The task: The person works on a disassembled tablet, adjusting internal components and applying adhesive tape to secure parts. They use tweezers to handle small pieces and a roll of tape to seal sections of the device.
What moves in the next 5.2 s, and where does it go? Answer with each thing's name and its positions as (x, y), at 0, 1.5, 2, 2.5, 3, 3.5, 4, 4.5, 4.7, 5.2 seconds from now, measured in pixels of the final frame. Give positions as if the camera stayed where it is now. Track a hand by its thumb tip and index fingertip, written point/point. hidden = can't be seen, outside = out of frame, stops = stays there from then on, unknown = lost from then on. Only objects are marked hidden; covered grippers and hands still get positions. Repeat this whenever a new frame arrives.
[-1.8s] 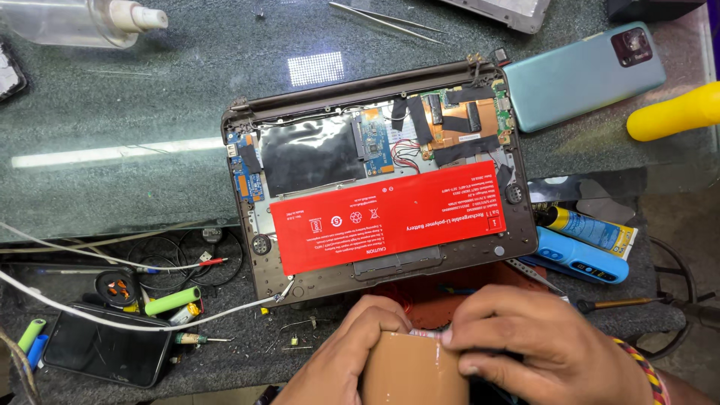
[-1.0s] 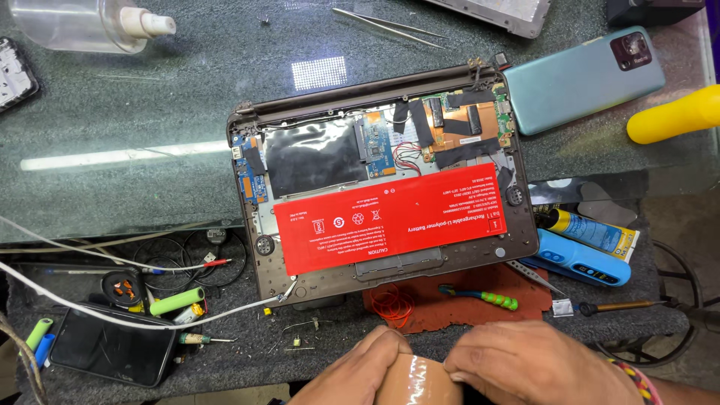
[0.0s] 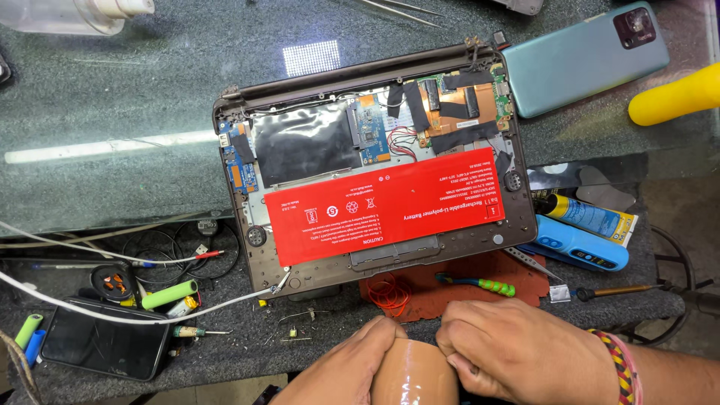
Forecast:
brown packing tape roll: (414, 375) (410, 375) (417, 369) (410, 368) (411, 362) (407, 360) (411, 365) (412, 363) (415, 366) (342, 349)
flat steel tweezers with perforated grip: (531, 263) (531, 263) (531, 263) (517, 259) (511, 368) (438, 354) (501, 367) (470, 356) (461, 366) (571, 255)
left hand: (406, 381)/(398, 346) (392, 376)/(415, 331) (419, 364)/(421, 343) (401, 348)/(401, 332) (401, 343)/(398, 333) (401, 343)/(397, 333) (411, 355)/(407, 342) (426, 378)/(408, 300) (441, 398)/(403, 283) (348, 378)/(347, 292)
right hand: (456, 367)/(457, 351) (437, 358)/(440, 341) (439, 353)/(442, 338) (520, 271)/(525, 256) (495, 368)/(515, 362) (444, 378)/(445, 369) (462, 342)/(461, 341) (440, 358)/(438, 341) (437, 347)/(432, 329) (507, 261)/(497, 257)

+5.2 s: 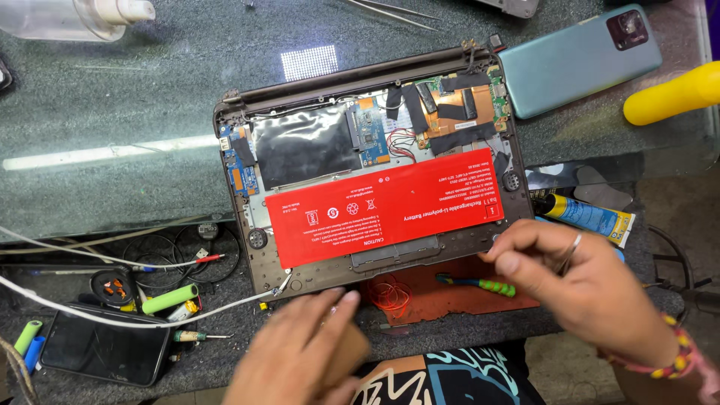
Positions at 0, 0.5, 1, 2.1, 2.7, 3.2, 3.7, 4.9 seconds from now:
brown packing tape roll: (343, 351) (269, 330) (278, 339) stops
flat steel tweezers with perforated grip: (569, 254) (523, 176) (500, 174) (512, 170) (541, 137) (511, 147) (500, 159) (562, 161)
small piece of brown tape: (486, 256) (435, 148) (424, 154) hidden hidden (421, 149) (422, 149) hidden
left hand: (349, 380)/(347, 294) (354, 370)/(373, 335) (399, 157)/(417, 137) (403, 155)/(406, 152) (406, 152)/(402, 147) (405, 151)/(401, 149) (405, 159)/(402, 150) (412, 155)/(403, 161)
right hand: (506, 261)/(496, 257) (493, 152)/(453, 161) (470, 130)/(431, 157) (474, 146)/(437, 162) (478, 137)/(494, 140) (465, 147)/(486, 142) (453, 158)/(473, 153) (514, 152)/(548, 149)

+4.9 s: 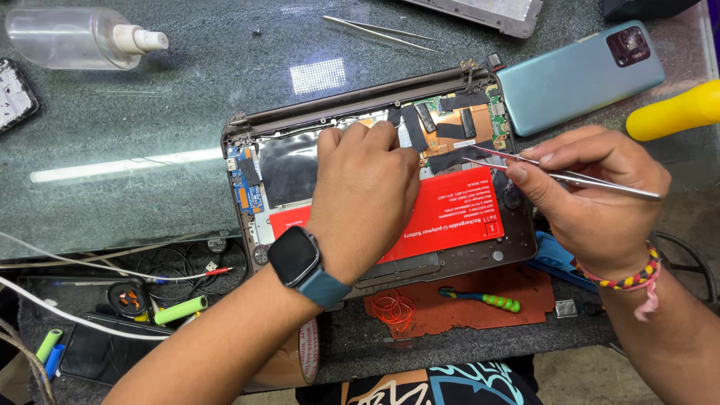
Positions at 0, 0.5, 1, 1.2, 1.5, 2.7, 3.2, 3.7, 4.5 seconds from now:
brown packing tape roll: (286, 358) (286, 358) (286, 358) (286, 358) (300, 355) (385, 344) (390, 339) (401, 334) (408, 332)
flat steel tweezers with perforated grip: (562, 177) (590, 190) (601, 274) (587, 293) (506, 324) (479, 315) (488, 328) (470, 372) (471, 367)
left hand: (414, 169)/(406, 174) (379, 206)/(388, 168) outside/(291, 333) (284, 395)/(248, 330) (308, 381)/(274, 317) (386, 358)/(381, 319) (392, 347)/(408, 330) (399, 337)/(409, 317) (414, 341)/(420, 319)
right hand: (516, 165)/(551, 162) (552, 179)/(574, 175) (581, 271)/(592, 254) (561, 294)/(567, 278) (487, 338)/(497, 324) (455, 319)/(472, 314) (455, 337)/(473, 328) (444, 366)/(468, 372) (443, 353)/(467, 364)

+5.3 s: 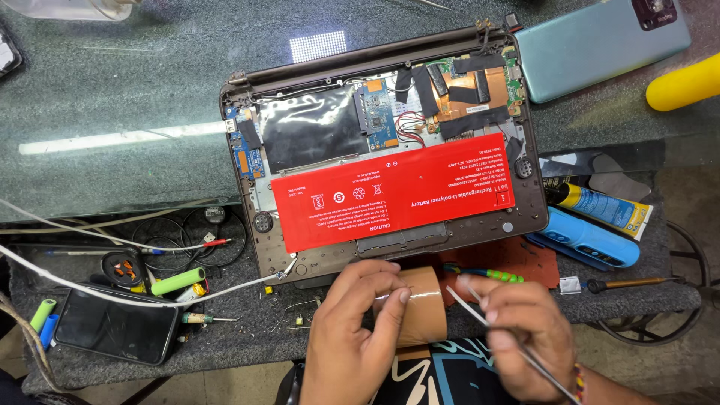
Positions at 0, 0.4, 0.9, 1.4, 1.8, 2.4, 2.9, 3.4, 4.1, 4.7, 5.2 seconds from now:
flat steel tweezers with perforated grip: (512, 341) (507, 321) (497, 272) (506, 66) (498, 60) (485, 70) (486, 71) (470, 80) (466, 86) (463, 98) (434, 88)
small piece of brown tape: hidden hidden (447, 286) (439, 108) (431, 103) (425, 113) (424, 115) (416, 116) (416, 112) hidden hidden
left hand: (402, 296)/(398, 288) (405, 303)/(409, 292) (424, 324)/(407, 283) (368, 310)/(365, 282) (398, 110)/(391, 109) (393, 107)/(386, 108) (398, 112)/(385, 117) (402, 110)/(392, 116) (408, 112)/(401, 86) (405, 110)/(392, 92) (401, 111)/(384, 88)
right hand: (482, 326)/(487, 316) (458, 310)/(457, 281) (464, 283)/(464, 276) (468, 98)/(454, 111) (462, 89)/(449, 102) (446, 99)/(436, 113) (446, 102)/(440, 114) (438, 108)/(425, 118) (435, 114)/(427, 120) (437, 124)/(416, 125) (420, 124)/(425, 118)

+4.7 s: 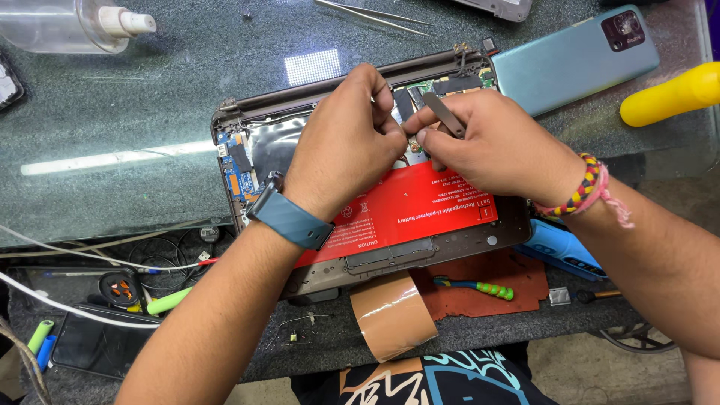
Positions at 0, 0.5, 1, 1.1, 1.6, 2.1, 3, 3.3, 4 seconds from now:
flat steel tweezers with perforated grip: (447, 116) (419, 107) (456, 90) (490, 88) (554, 275) (494, 278) (515, 283) stops
left hand: (394, 127)/(380, 110) (389, 128)/(372, 107) (386, 129)/(386, 117) (395, 137)/(402, 123) (407, 193)/(399, 128) (434, 237)/(406, 136) (319, 309)/(265, 234) (316, 302)/(259, 224) (263, 280)/(225, 235)
right hand: (425, 140)/(405, 141) (408, 140)/(413, 134) (435, 124)/(430, 111) (463, 120)/(452, 111) (538, 299)/(513, 268) (500, 293)/(488, 268) (548, 221)/(553, 201) (529, 216)/(534, 186) (521, 197)/(524, 167)

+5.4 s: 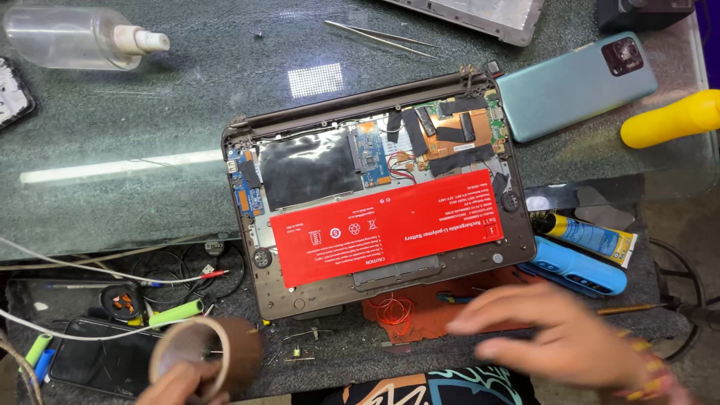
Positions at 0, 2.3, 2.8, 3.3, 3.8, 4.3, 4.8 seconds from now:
brown packing tape roll: (207, 358) (176, 341) stops
dark back cover with silver inner side: (478, 17) outside (547, 3) (627, 10) (568, 158) (598, 255) (490, 318)
left hand: (225, 380)/(222, 357) (301, 345)/(298, 336) (300, 343)/(298, 332) (288, 346)/(285, 337) (284, 328)/(276, 317) (361, 307)/(341, 260) (353, 348)/(333, 292)
right hand: (488, 351)/(466, 331) (541, 14)/outside outside/(579, 3) (564, 74)/(556, 87) (564, 118)/(549, 126) (646, 185)/(620, 187) (652, 231)/(619, 229)

